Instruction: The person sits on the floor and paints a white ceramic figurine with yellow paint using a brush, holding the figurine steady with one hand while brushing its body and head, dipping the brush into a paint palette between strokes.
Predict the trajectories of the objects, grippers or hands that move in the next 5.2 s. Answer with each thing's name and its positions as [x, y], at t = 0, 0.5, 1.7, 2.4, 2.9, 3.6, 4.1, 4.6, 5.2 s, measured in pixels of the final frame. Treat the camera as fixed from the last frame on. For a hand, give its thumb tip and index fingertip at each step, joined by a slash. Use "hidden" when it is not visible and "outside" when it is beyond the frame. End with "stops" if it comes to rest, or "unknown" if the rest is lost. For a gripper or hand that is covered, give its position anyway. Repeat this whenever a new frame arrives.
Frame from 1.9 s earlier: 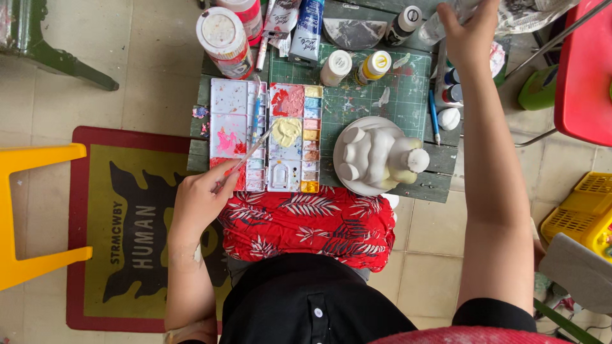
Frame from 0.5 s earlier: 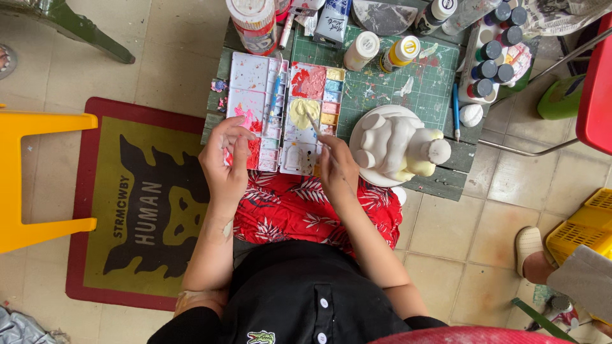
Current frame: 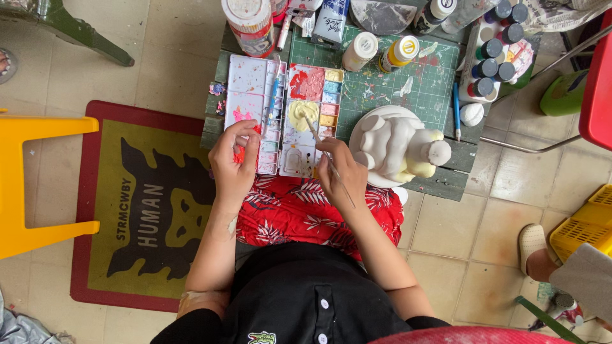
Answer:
long thin paintbrush: [328, 160] [357, 195] [403, 231] [420, 227] [425, 216] [426, 224] [428, 220] [436, 223] [414, 236]
left hand: [255, 135]/[254, 123] [302, 154]/[298, 131] [359, 185]/[374, 115] stops
right hand: [324, 155]/[322, 146] [355, 189]/[363, 187] [394, 208]/[398, 206] [409, 208]/[408, 205] [413, 196]/[409, 196] [416, 202]/[415, 201] [417, 203]/[414, 202] [427, 204]/[425, 202] [407, 211]/[406, 209]

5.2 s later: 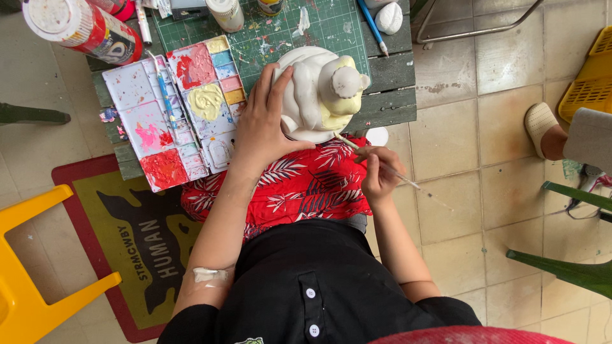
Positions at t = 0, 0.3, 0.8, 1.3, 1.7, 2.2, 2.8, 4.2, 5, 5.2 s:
long thin paintbrush: [394, 172] [385, 167] [399, 169] [397, 153] [375, 172] [378, 171] [364, 179] [395, 166] [405, 162] [383, 170]
right hand: [378, 149]/[376, 148] [375, 147]/[374, 145] [377, 144]/[375, 143] [377, 137]/[374, 135] [357, 150]/[360, 146] [359, 145]/[360, 144] [343, 148]/[345, 147] [368, 143]/[365, 141] [379, 142]/[375, 141] [368, 147]/[365, 148]

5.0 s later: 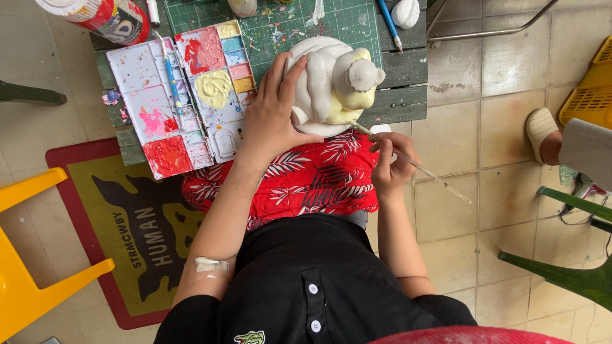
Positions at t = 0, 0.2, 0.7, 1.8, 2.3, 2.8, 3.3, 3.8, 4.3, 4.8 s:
long thin paintbrush: [409, 161] [387, 168] [413, 156] [404, 172] [424, 152] [408, 159] [415, 154] [396, 170] [402, 168] [412, 167]
left hand: [320, 139]/[302, 58] [321, 140]/[302, 60] [321, 140]/[303, 59] [320, 141]/[301, 59] [320, 139]/[302, 59] [320, 139]/[301, 58] [321, 141]/[302, 60] [322, 140]/[302, 59] [321, 140]/[303, 59] [322, 138]/[289, 60]
right hand: [385, 139]/[380, 138] [373, 144]/[370, 145] [388, 134]/[384, 133] [387, 143]/[386, 140] [398, 127]/[395, 122] [391, 131]/[389, 126] [389, 126]/[387, 122] [375, 129]/[379, 129] [376, 130]/[378, 130] [396, 133]/[396, 131]

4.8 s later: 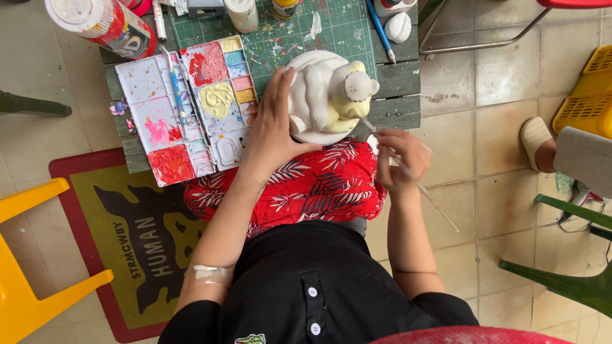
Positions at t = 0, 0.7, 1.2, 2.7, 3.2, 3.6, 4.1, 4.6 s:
long thin paintbrush: [408, 173] [395, 175] [425, 106] [420, 84] [428, 87] [428, 76] [416, 182] [424, 178]
white and yellow ceramic figurine: [325, 97] [322, 97] [322, 97] [324, 89] [337, 101] [330, 94] [331, 95] [335, 99]
left hand: [320, 146]/[288, 71] [325, 152]/[273, 97] [327, 159]/[268, 117] [254, 90]/[301, 68] [271, 107]/[318, 75] [267, 104]/[306, 71] [339, 116]/[293, 95] [275, 107]/[312, 79]
right hand: [393, 140]/[392, 139] [370, 143]/[373, 145] [414, 92]/[411, 89] [362, 87]/[415, 78] [376, 66]/[418, 68] [411, 59]/[428, 53] [398, 162]/[392, 154] [385, 137]/[386, 137]

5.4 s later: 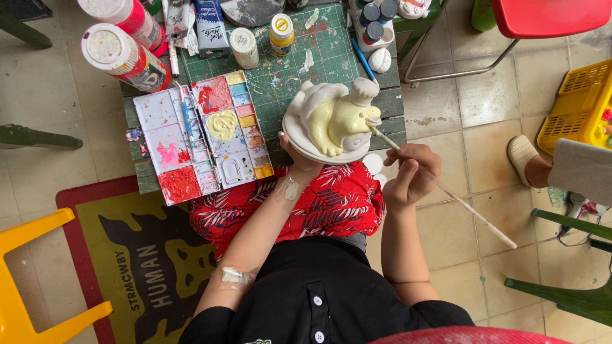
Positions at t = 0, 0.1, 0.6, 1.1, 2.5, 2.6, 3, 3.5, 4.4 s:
long thin paintbrush: [441, 185] [427, 189] [388, 199] [398, 210] [415, 179] [424, 172] [420, 172] [408, 185] [417, 184]
white and yellow ceramic figurine: [330, 121] [329, 121] [326, 121] [326, 121] [318, 121] stops
left hand: [292, 129]/[304, 102] [284, 128]/[303, 102] [330, 137]/[299, 108] [318, 137]/[291, 108] [271, 134]/[291, 105] [263, 132]/[293, 103] [259, 133]/[291, 104] [260, 132]/[292, 104] [265, 133]/[294, 105]
right hand: [404, 159]/[397, 152] [393, 161]/[388, 155] [369, 167]/[370, 165] [366, 172]/[363, 170] [381, 161]/[375, 159] [389, 157]/[383, 155] [390, 158]/[384, 156] [385, 165]/[380, 162] [388, 164]/[387, 160]

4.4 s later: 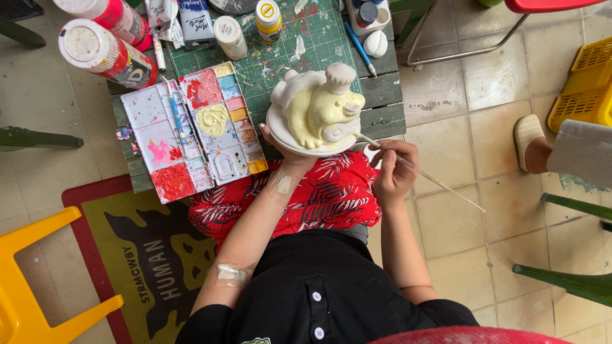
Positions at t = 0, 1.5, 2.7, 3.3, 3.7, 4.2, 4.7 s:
long thin paintbrush: [418, 172] [390, 208] [257, 154] [362, 190] [396, 176] [402, 187] [420, 152]
white and yellow ceramic figurine: [315, 111] [323, 113] [346, 100] [339, 105] [338, 110] [344, 112] [348, 113]
left hand: [262, 125]/[290, 95] [265, 124]/[301, 97] [292, 101]/[315, 82] [286, 112]/[320, 90] [282, 116]/[322, 91] [289, 122]/[324, 93] [299, 121]/[333, 93]
right hand: [388, 153]/[387, 148] [357, 172]/[356, 171] [241, 141]/[246, 137] [324, 168]/[322, 159] [372, 145]/[371, 141] [375, 156]/[370, 154] [377, 137]/[378, 138]

